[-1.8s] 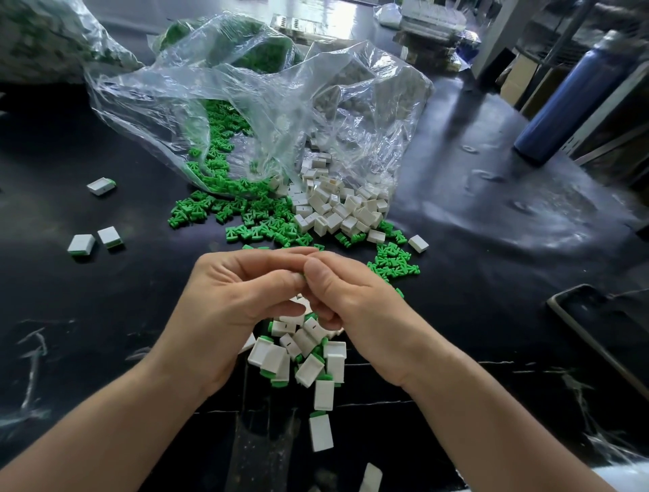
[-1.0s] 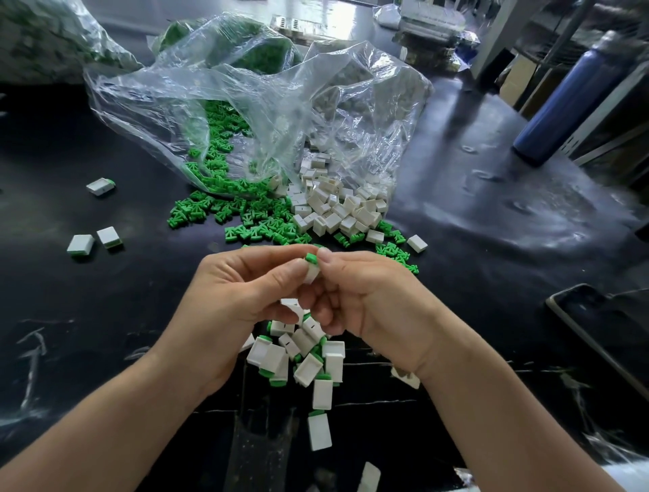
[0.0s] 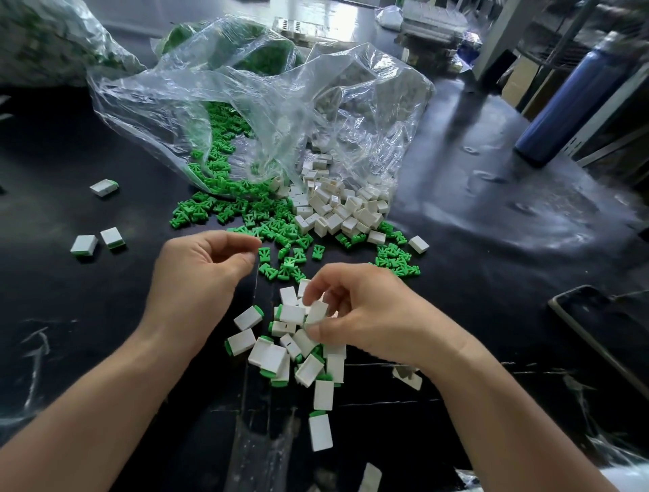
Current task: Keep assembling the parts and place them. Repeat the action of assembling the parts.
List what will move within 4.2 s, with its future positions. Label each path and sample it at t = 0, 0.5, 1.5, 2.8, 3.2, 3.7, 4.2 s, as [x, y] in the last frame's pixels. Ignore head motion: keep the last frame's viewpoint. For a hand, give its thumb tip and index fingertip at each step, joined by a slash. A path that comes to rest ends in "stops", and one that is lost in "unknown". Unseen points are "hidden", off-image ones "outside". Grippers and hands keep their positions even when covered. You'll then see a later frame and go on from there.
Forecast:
white plastic housing: [376, 237] [376, 230] [376, 220] [290, 265] [291, 266] [292, 255] [302, 272]
green plastic clip: hidden hidden [280, 261] [324, 250] [313, 253] [315, 254] [309, 262]
left hand: [254, 250]/[266, 242] [259, 271]/[268, 249] [279, 263]/[286, 254] [305, 292]/[310, 244] [301, 280]/[309, 259] [303, 268]/[317, 245] [314, 281]/[316, 265]
right hand: [297, 330]/[301, 310] [342, 254]/[340, 246] [376, 223]/[377, 214] [317, 253]/[315, 241] [308, 257]/[305, 241] [312, 255]/[306, 237] [307, 263]/[298, 250]

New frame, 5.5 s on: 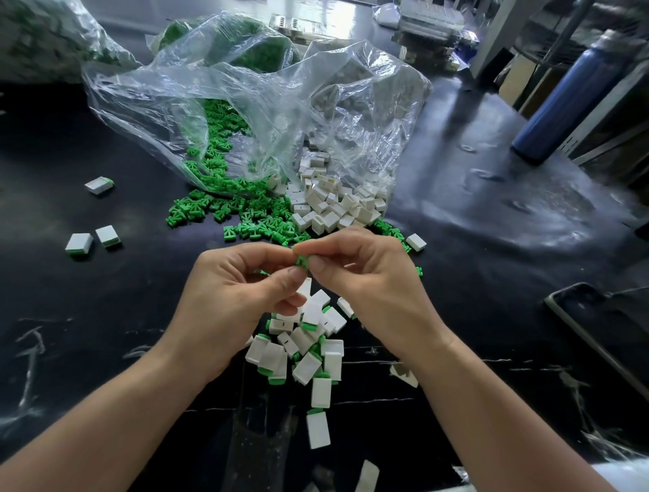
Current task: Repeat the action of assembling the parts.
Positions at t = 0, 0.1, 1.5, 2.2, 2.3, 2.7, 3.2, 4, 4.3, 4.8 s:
green plastic clip: [302, 262] [302, 262] [305, 259] [312, 267] [315, 272] [311, 267] [308, 268] [309, 278] [317, 281] [310, 281]
left hand: [310, 276]/[316, 263] [316, 281]/[322, 266] [318, 276]/[319, 246] [325, 281]/[327, 257] [321, 284]/[325, 255] [316, 285]/[324, 263] [312, 284]/[321, 266] [320, 295]/[334, 253] [320, 287]/[336, 291] [308, 286]/[321, 304]
right hand: [298, 258]/[287, 249] [297, 260]/[292, 254] [309, 234]/[278, 302] [309, 240]/[298, 302] [308, 240]/[301, 299] [314, 248]/[300, 297] [310, 251]/[302, 295] [300, 252]/[309, 303] [306, 246]/[333, 304] [304, 254]/[320, 305]

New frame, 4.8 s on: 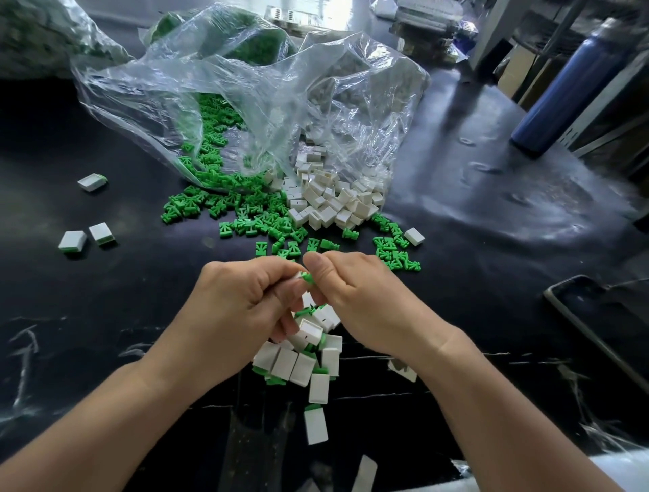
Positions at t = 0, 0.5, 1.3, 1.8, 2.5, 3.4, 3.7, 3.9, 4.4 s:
white plastic housing: [299, 276] hidden hidden hidden hidden hidden hidden hidden [277, 266]
green plastic clip: [306, 277] [301, 283] [303, 253] [299, 252] [299, 253] [302, 255] [303, 259] [310, 264] [287, 247]
left hand: [304, 282]/[317, 300] [310, 283]/[307, 313] [305, 266]/[322, 244] [314, 272]/[322, 257] [319, 272]/[321, 257] [314, 259]/[327, 256] [316, 265]/[334, 257] [316, 270]/[328, 258] [285, 253]/[303, 257]
right hand: [299, 249]/[317, 301] [285, 261]/[316, 290] [305, 224]/[270, 306] [307, 227]/[244, 292] [306, 228]/[257, 280] [307, 224]/[236, 266] [302, 227]/[235, 280] [295, 226]/[266, 263] [273, 263]/[276, 216]

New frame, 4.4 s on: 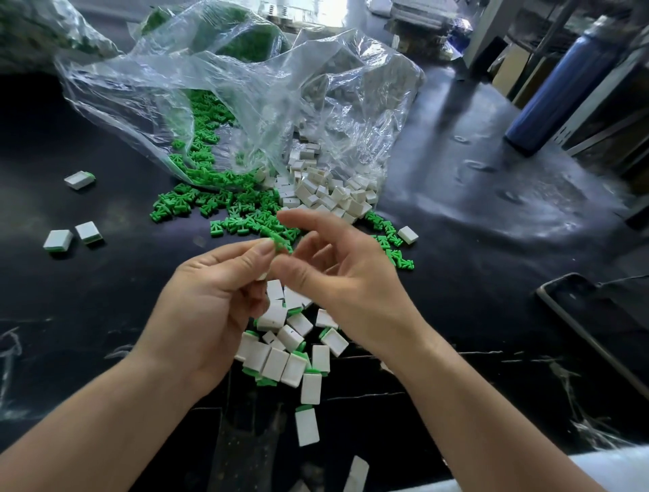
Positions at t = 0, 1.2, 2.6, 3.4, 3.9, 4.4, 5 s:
white plastic housing: [268, 266] hidden [293, 261] [298, 272] hidden hidden hidden
green plastic clip: [278, 246] hidden [301, 249] [292, 265] [293, 267] [295, 271] hidden
left hand: [276, 253]/[294, 257] [286, 251]/[267, 302] [310, 276]/[311, 242] [300, 264]/[321, 255] [298, 270]/[307, 263] [303, 272]/[324, 257] [299, 276]/[310, 253]
right hand: [264, 263]/[267, 215] [235, 290]/[271, 270] [320, 209]/[278, 262] [280, 237]/[284, 281] [282, 245]/[292, 294] [288, 248]/[286, 292] [268, 249]/[286, 297]

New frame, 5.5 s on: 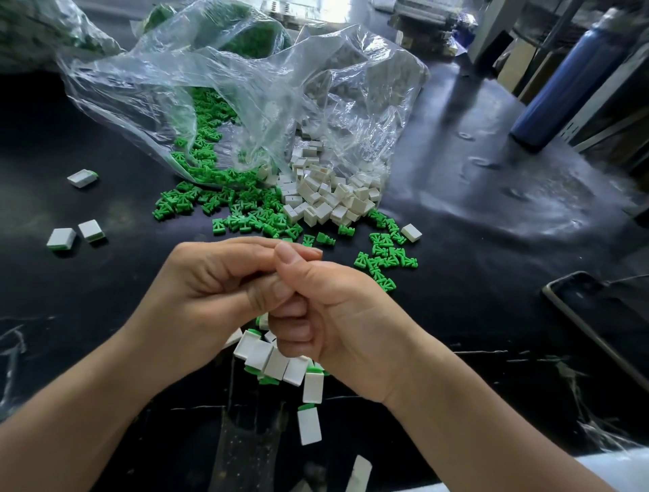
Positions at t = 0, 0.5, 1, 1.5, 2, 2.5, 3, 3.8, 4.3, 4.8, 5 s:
left hand: [302, 278]/[309, 251] [303, 278]/[326, 244] [282, 277]/[311, 250] [295, 285]/[319, 260] [301, 290]/[327, 255] [292, 278]/[315, 252] [310, 295]/[320, 245] [287, 271]/[313, 243] [290, 271]/[318, 237] [299, 271]/[321, 237] [294, 268]/[315, 238]
right hand: [274, 247]/[285, 292] [281, 247]/[281, 283] [280, 245]/[271, 285] [279, 254]/[249, 267] [281, 265]/[276, 281] [279, 270]/[251, 270] [290, 276]/[265, 277] [281, 256]/[259, 269] [281, 255]/[257, 271] [279, 250]/[250, 264] [286, 251]/[273, 276]

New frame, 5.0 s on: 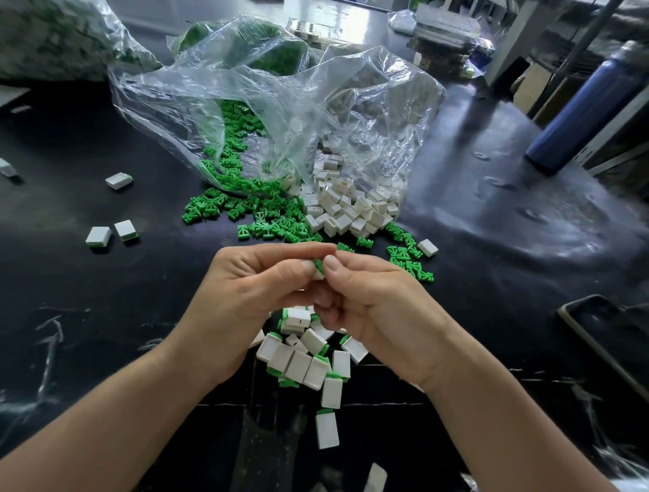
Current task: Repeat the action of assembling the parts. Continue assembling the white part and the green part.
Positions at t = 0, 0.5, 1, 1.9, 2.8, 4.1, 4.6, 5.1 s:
white plastic housing: [317, 274] [324, 267] [348, 327] stops
green plastic clip: [319, 266] [328, 255] [339, 281] [361, 330] stops
white plastic housing: hidden hidden hidden hidden [325, 247] [301, 258] [310, 265] [314, 262]
green plastic clip: hidden hidden hidden hidden [312, 257] [325, 245] [320, 252] [331, 250]
left hand: [322, 275]/[343, 247] [319, 272]/[344, 242] [236, 229]/[251, 223] [274, 254]/[280, 236] [306, 264]/[316, 253] [303, 266]/[305, 237] [315, 273]/[322, 252] [319, 275]/[321, 261]
right hand: [313, 258]/[302, 281] [327, 246]/[314, 280] [306, 288]/[315, 306] [315, 246]/[311, 210] [318, 250]/[327, 238] [326, 243]/[327, 234] [322, 248]/[299, 237] [330, 239]/[331, 231]

